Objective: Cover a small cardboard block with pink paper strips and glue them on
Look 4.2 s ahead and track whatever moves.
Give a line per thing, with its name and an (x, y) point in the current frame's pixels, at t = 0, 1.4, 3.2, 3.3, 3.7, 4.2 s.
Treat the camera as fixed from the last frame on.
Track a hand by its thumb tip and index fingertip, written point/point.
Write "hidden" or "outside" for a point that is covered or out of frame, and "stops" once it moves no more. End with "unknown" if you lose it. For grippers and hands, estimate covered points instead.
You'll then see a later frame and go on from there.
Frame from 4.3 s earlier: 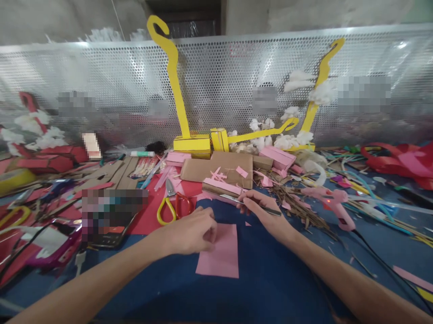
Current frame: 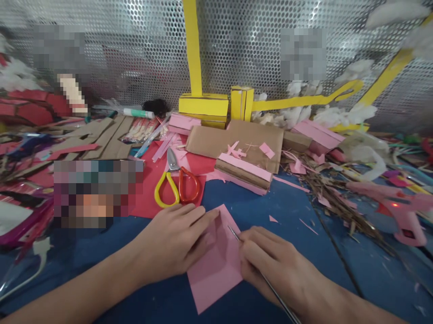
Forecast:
metal craft knife: (264, 274) (281, 305) outside outside (251, 269) (250, 272)
left hand: (209, 236)/(218, 213) (207, 233)/(222, 215) (206, 235)/(215, 218) (203, 237)/(213, 222) stops
right hand: (243, 252)/(250, 277) (264, 281)/(267, 313) outside outside (239, 254)/(232, 263) (237, 255)/(234, 273)

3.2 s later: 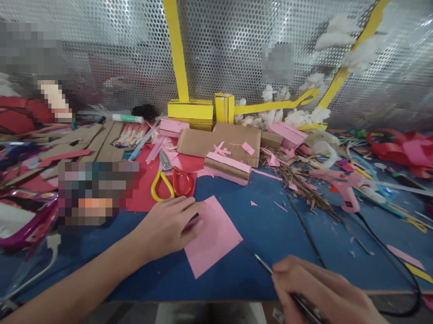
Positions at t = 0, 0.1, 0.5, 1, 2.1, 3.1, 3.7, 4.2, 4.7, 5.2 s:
pink paper sheet: (210, 236) (210, 236) (206, 238) (205, 237) (207, 236) (209, 236) (210, 236) (210, 237) (210, 239) (219, 212)
metal craft knife: (290, 290) (288, 276) (233, 237) (233, 240) (245, 261) (257, 281) (266, 298) (311, 298) (243, 204) (258, 194)
left hand: (200, 220)/(206, 207) (197, 221)/(204, 209) (196, 221)/(202, 211) (196, 221)/(203, 209) (194, 218)/(204, 209) (195, 220)/(203, 208) (195, 219)/(203, 208) (206, 227)/(200, 202) (212, 219)/(206, 210) (229, 186)/(213, 199)
right hand: (290, 277)/(283, 295) (280, 263)/(273, 275) (225, 229)/(220, 235) (224, 230)/(222, 243) (234, 245)/(233, 265) (248, 266)/(243, 289) (264, 285)/(268, 320) (298, 284)/(271, 261) (229, 201)/(215, 194) (235, 191)/(239, 196)

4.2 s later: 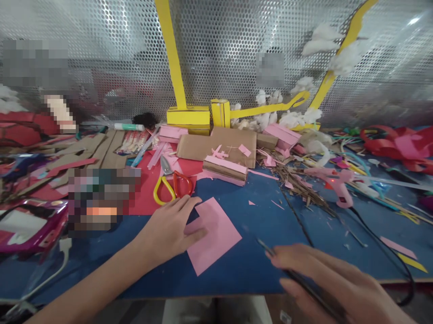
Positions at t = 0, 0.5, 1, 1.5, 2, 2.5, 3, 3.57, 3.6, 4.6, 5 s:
pink paper sheet: (210, 236) (210, 236) (216, 211) (220, 217) (202, 206) (202, 223) stops
metal craft knife: (298, 281) (238, 202) (250, 192) (251, 196) (270, 187) (258, 198) (261, 196) (273, 188) (269, 191) (232, 214) (232, 214)
pink paper strip: hidden hidden hidden hidden hidden hidden (220, 197) (175, 154) (175, 154) (216, 183) (240, 159)
pink paper strip: hidden hidden hidden hidden hidden hidden (233, 198) (244, 187) (241, 190) (221, 186) (243, 161)
left hand: (206, 226)/(200, 204) (211, 219)/(206, 211) (226, 187)/(211, 200) (221, 187)/(208, 203) (207, 174)/(197, 191) (229, 195)/(226, 197) (216, 181)/(214, 190) (174, 152)/(170, 160) (174, 152)/(169, 160) (217, 185)/(218, 189) (210, 174)/(211, 154)
right hand: (289, 271)/(264, 252) (226, 200)/(213, 194) (231, 191)/(236, 196) (230, 191)/(232, 198) (245, 179)/(251, 188) (232, 190)/(236, 193) (236, 185)/(240, 192) (246, 181)/(253, 188) (244, 184)/(249, 190) (229, 188)/(228, 192) (253, 168)/(252, 170)

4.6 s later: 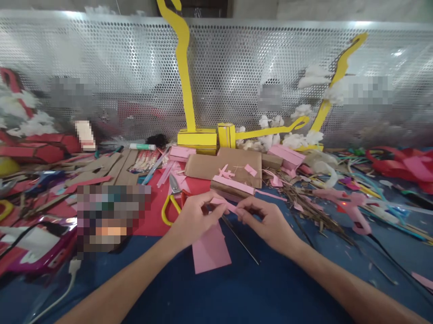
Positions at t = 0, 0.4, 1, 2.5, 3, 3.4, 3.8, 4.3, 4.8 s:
small cardboard block partly covered in pink: (232, 189) (233, 191) (234, 187) (231, 194) (234, 195) (233, 195) (236, 195) (239, 198) (235, 196)
pink paper strip: (225, 204) (248, 181) (239, 180) (233, 187) (236, 188) (234, 187) (237, 188) (239, 192) (234, 188)
pink paper strip: (230, 207) (250, 183) (241, 182) (233, 194) (236, 191) (233, 190) (237, 191) (239, 195) (235, 191)
left hand: (226, 206)/(227, 211) (218, 194)/(219, 174) (225, 192)/(221, 177) (222, 190)/(222, 184) (221, 188)/(220, 183) (219, 187)/(218, 182) (220, 189)/(219, 182) (225, 197)/(225, 187) (222, 188)/(212, 173)
right hand: (238, 210)/(236, 213) (262, 189)/(260, 192) (260, 190)/(258, 195) (248, 196)/(249, 198) (256, 191)/(258, 197) (257, 190)/(259, 188) (255, 195)/(250, 182) (247, 201)/(246, 185) (245, 202)/(241, 188)

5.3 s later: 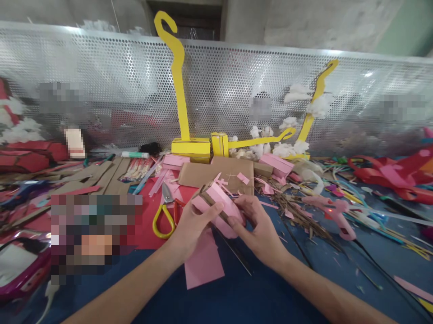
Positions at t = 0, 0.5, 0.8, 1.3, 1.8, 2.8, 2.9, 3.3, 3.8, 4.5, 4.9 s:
small cardboard block partly covered in pink: (219, 209) (223, 211) (221, 212) (220, 211) (197, 191) (186, 188) (194, 189) (212, 201) (220, 209) (222, 210) (197, 193)
pink paper strip: (225, 200) (234, 200) (229, 202) (230, 203) (242, 190) (222, 189) (237, 202) (242, 206) (231, 212) (232, 211) (240, 200)
pink paper strip: (227, 202) (235, 202) (231, 204) (230, 205) (244, 194) (228, 220) stops
left hand: (224, 204)/(222, 199) (226, 211)/(217, 187) (224, 212)/(219, 192) (224, 212)/(219, 192) (195, 183)/(198, 177) (186, 178)/(193, 175) (193, 182)/(197, 178) (212, 196)/(211, 187) (222, 208)/(217, 191) (226, 217)/(220, 194) (201, 193)/(194, 178)
right hand: (232, 218)/(235, 206) (238, 210)/(244, 219) (233, 216)/(240, 226) (232, 217)/(239, 226) (248, 199)/(248, 200) (222, 196)/(226, 204) (233, 193)/(235, 201) (239, 196)/(238, 200) (229, 207)/(240, 217) (230, 207)/(239, 216) (239, 195)/(240, 200)

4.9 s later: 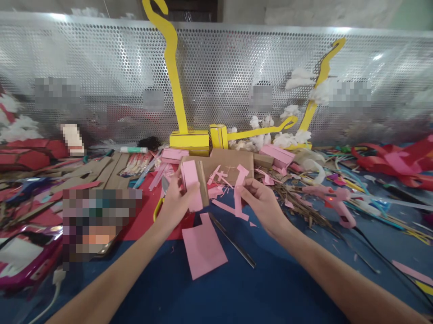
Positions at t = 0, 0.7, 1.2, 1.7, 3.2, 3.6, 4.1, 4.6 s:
small cardboard block partly covered in pink: (195, 184) (182, 179) stops
pink paper strip: (239, 191) (224, 207) (186, 182) (143, 153) (236, 201) (193, 169) (198, 176) (199, 176)
scissors with yellow and red handles: (164, 199) (164, 199) (163, 203) hidden (258, 192) (241, 210) (235, 218) (235, 217)
left hand: (200, 185)/(192, 170) (223, 208)/(222, 213) unknown
right hand: (238, 186)/(239, 191) (225, 200)/(227, 206) (169, 224)/(170, 217) unknown

